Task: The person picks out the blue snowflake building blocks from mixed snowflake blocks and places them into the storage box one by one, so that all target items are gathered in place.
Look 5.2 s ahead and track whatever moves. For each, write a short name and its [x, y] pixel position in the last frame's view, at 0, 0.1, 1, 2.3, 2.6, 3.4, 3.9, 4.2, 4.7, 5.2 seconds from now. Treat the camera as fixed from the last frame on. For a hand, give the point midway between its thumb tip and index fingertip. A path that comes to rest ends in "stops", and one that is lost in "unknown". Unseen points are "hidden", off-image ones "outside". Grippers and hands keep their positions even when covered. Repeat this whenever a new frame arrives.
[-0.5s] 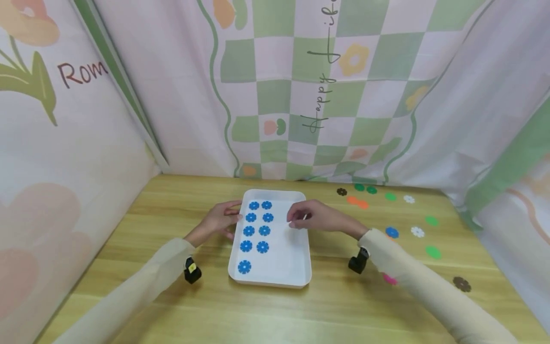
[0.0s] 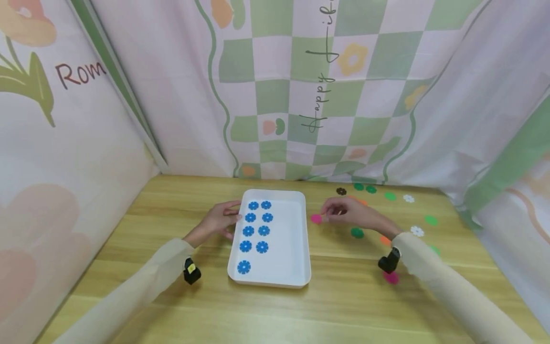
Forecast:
blue snowflake block: [391, 231] [391, 231] [391, 231] [390, 229] [390, 227] [354, 217] [302, 223] [277, 234] [260, 257] [259, 263]
right hand: [335, 217] [342, 215] [398, 221] [404, 229] [403, 227] [367, 213] [315, 219] [292, 231] [272, 251] [274, 251]

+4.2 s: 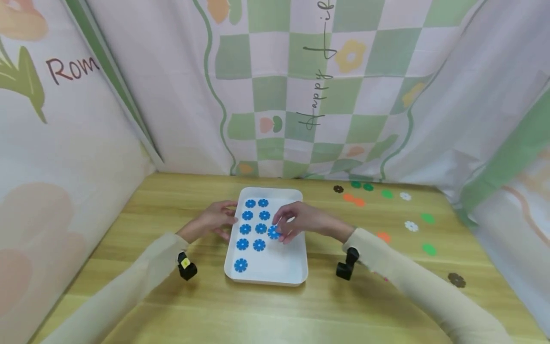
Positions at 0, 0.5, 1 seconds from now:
blue snowflake block: [274, 232] [257, 256] [256, 262]
right hand: [290, 229] [269, 249] [271, 250]

